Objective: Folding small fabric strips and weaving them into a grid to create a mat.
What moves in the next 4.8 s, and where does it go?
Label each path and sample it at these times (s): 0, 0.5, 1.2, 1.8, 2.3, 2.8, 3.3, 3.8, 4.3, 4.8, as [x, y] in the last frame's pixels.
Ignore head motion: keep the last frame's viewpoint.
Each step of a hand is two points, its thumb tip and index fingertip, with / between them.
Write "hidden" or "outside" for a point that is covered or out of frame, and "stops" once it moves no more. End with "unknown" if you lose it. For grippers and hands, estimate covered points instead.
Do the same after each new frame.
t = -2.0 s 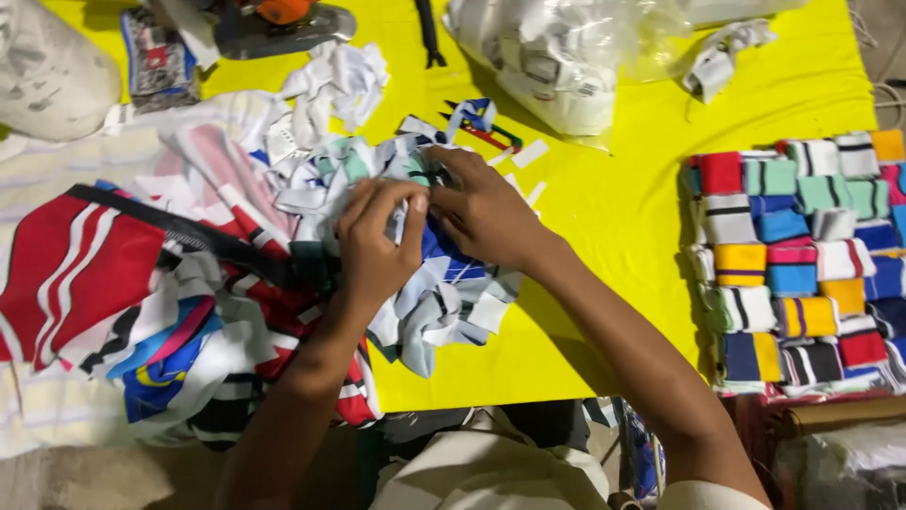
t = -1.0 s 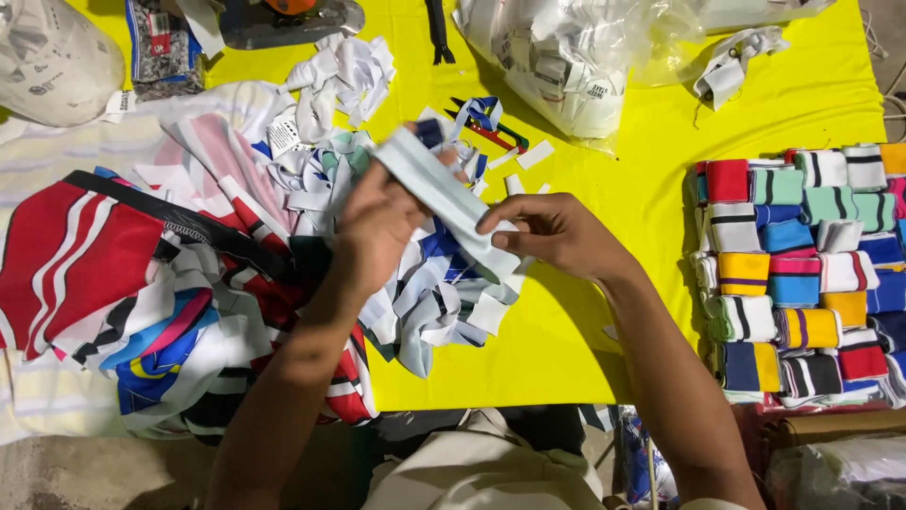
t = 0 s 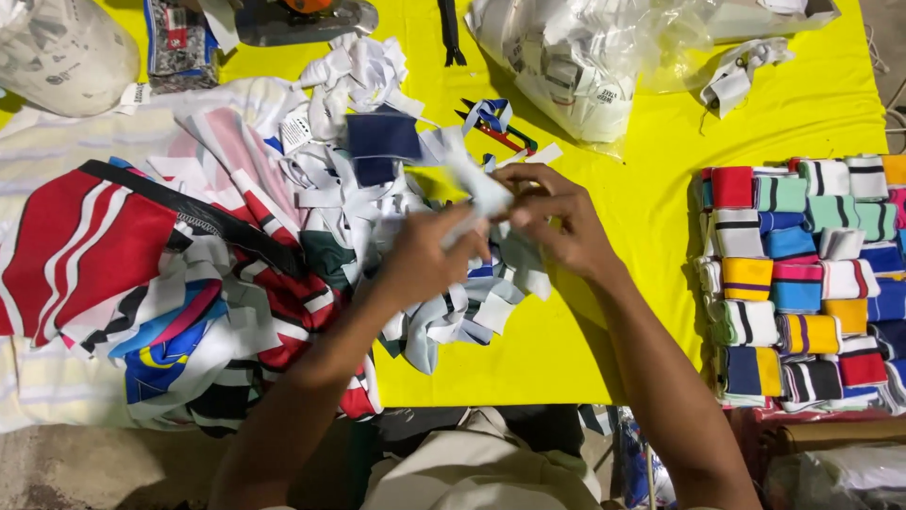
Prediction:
mint green fabric strip with black stripe: [484, 195] [511, 247] [509, 237] [488, 239] [480, 215] [479, 201] [490, 201] [478, 236] [482, 217] [501, 215]
left hand: [484, 228]/[479, 251] [500, 256]/[512, 234] [510, 249]/[504, 234] [458, 220]/[483, 236] [485, 228]/[475, 180] [478, 221]/[466, 173] [472, 225]/[465, 170] [441, 222]/[466, 212] [459, 209]/[471, 183] [499, 237]/[495, 186]
right hand: [511, 215]/[501, 223] [519, 199]/[494, 218] [519, 219]/[511, 213] [512, 225]/[508, 221] [504, 221]/[501, 195] [502, 229]/[491, 213] [509, 220]/[499, 204] [511, 233]/[490, 228] [499, 236]/[493, 215] [523, 220]/[519, 206]

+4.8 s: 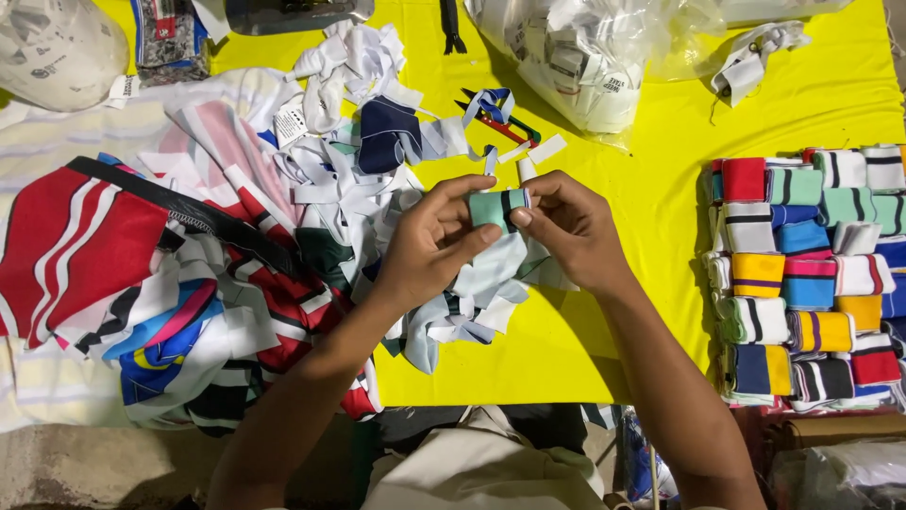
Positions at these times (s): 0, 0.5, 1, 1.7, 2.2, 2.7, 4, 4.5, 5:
left hand: [494, 232]/[490, 180] [480, 225]/[479, 179] [448, 213]/[475, 208] [481, 224]/[489, 219] [478, 214]/[479, 223] [473, 211]/[481, 204] [469, 217]/[476, 208] [468, 226]/[477, 213] [470, 229]/[478, 205]
right hand: [520, 214]/[515, 200] [516, 216]/[506, 199] [525, 227]/[502, 222] [515, 220]/[505, 197] [509, 223]/[499, 201] [505, 226]/[496, 205] [514, 225]/[500, 176] [515, 224]/[505, 211] [502, 234]/[488, 198]

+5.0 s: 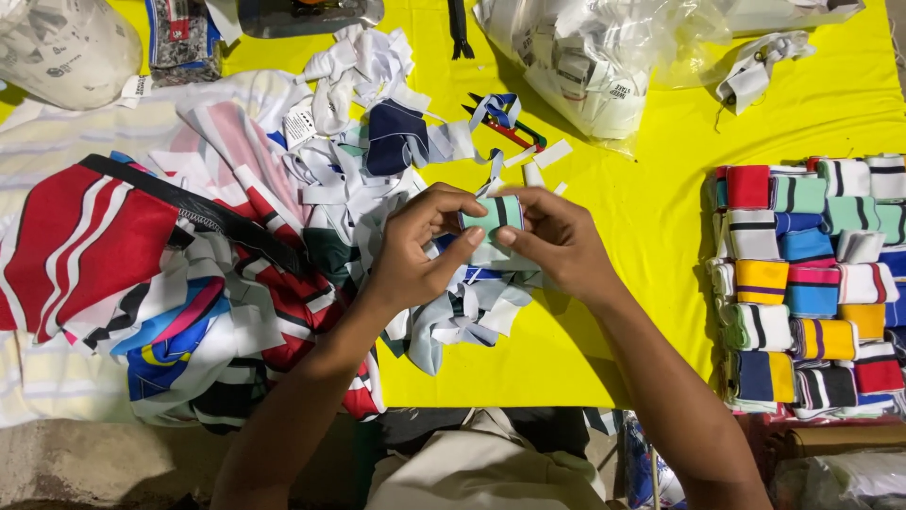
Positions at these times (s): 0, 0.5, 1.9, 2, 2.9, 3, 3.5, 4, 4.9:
left hand: [477, 230]/[484, 206] [478, 227]/[484, 218] [476, 218]/[477, 184] [484, 235]/[486, 207] [478, 226]/[486, 197] [480, 225]/[476, 175] [493, 226]/[487, 167] [483, 227]/[492, 184] [475, 215]/[483, 202]
right hand: [507, 235]/[494, 200] [509, 226]/[506, 207] [508, 231]/[497, 218] [509, 226]/[502, 212] [505, 231]/[504, 177] [504, 233]/[492, 198] [510, 227]/[495, 201] [518, 221]/[500, 201] [545, 210]/[522, 174]

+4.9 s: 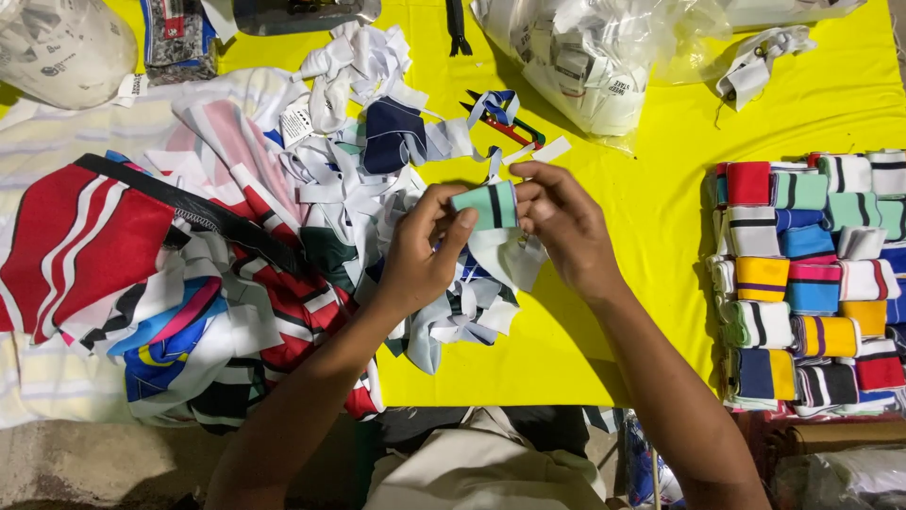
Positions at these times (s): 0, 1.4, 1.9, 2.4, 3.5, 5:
mint green fabric strip with black stripe: [486, 207] [478, 206] [485, 216] [493, 208] [515, 215] hidden
left hand: [468, 213]/[477, 200] [469, 223]/[469, 200] [464, 224]/[468, 196] [480, 230]/[482, 201] [509, 219]/[516, 207] [801, 213]/[813, 209]
right hand: [539, 207]/[516, 171] [501, 222]/[485, 204] [529, 227]/[500, 194] [512, 217]/[498, 194] [526, 228]/[521, 179] [822, 245]/[832, 227]

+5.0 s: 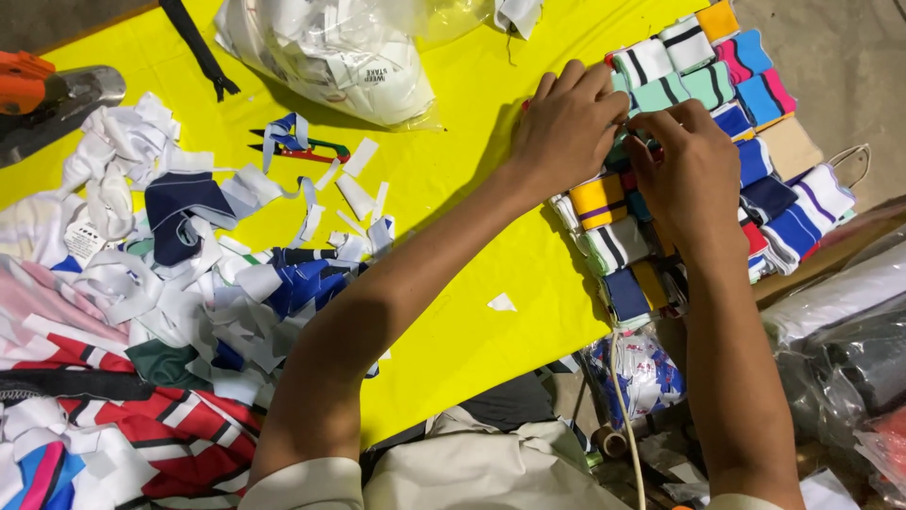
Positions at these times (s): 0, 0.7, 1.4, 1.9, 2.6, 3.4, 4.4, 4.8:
navy fabric strip with pale reverse: [184, 213] [184, 213] [193, 235] [263, 244] [328, 268] [248, 271] [272, 299] [305, 285]
left hand: [608, 121]/[613, 114] [365, 210]/[358, 191] [185, 248]/[189, 239] [229, 278]/[225, 261] [289, 291]/[277, 255] [123, 275]/[134, 263] [255, 268]/[269, 259] [256, 276]/[273, 264]
right hand: [634, 145]/[632, 126] [376, 209]/[357, 182] [298, 283]/[290, 267] [309, 257]/[311, 258] [343, 260]/[333, 256] [335, 298]/[317, 282] [311, 321]/[292, 316] [312, 263]/[324, 285]

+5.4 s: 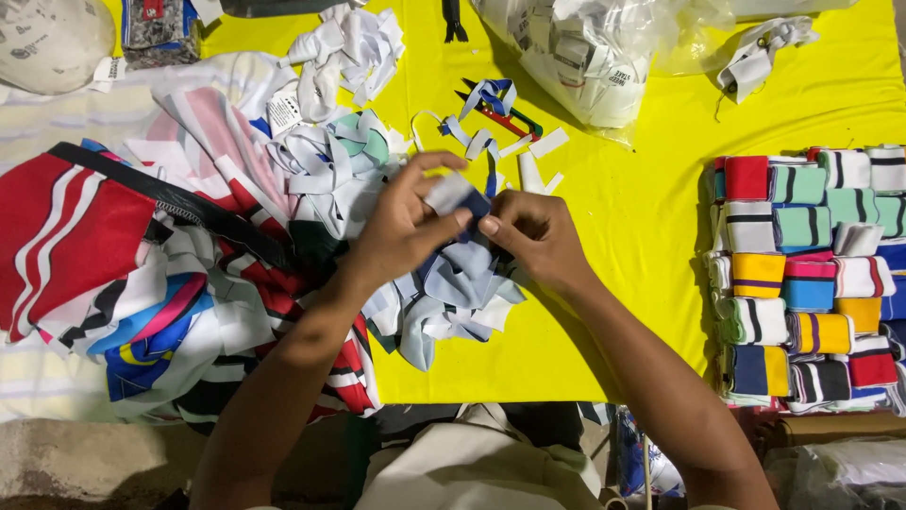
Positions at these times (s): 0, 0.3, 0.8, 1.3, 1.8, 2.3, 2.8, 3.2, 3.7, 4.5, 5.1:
navy fabric strip with pale reverse: [462, 205] [470, 219] [472, 203] [480, 223] [483, 204] [480, 197] [479, 207] [474, 214] [476, 202] [470, 197] [470, 190]
left hand: [469, 217]/[461, 160] [468, 234]/[476, 181] [469, 208]/[462, 214] [472, 221]/[475, 206] [466, 201]/[470, 174] [474, 209]/[468, 155] [465, 197]/[473, 179] [467, 200]/[478, 192] [475, 210]/[470, 168] [471, 201]/[471, 185] [468, 203]/[471, 179]
right hand: [491, 225]/[493, 246] [481, 227]/[481, 213] [488, 223]/[482, 204] [512, 218]/[491, 217] [492, 222]/[487, 196] [502, 200]/[494, 205] [486, 216]/[503, 175] [487, 205]/[484, 193] [502, 199]/[511, 167] [494, 211]/[488, 190] [490, 215]/[484, 187]

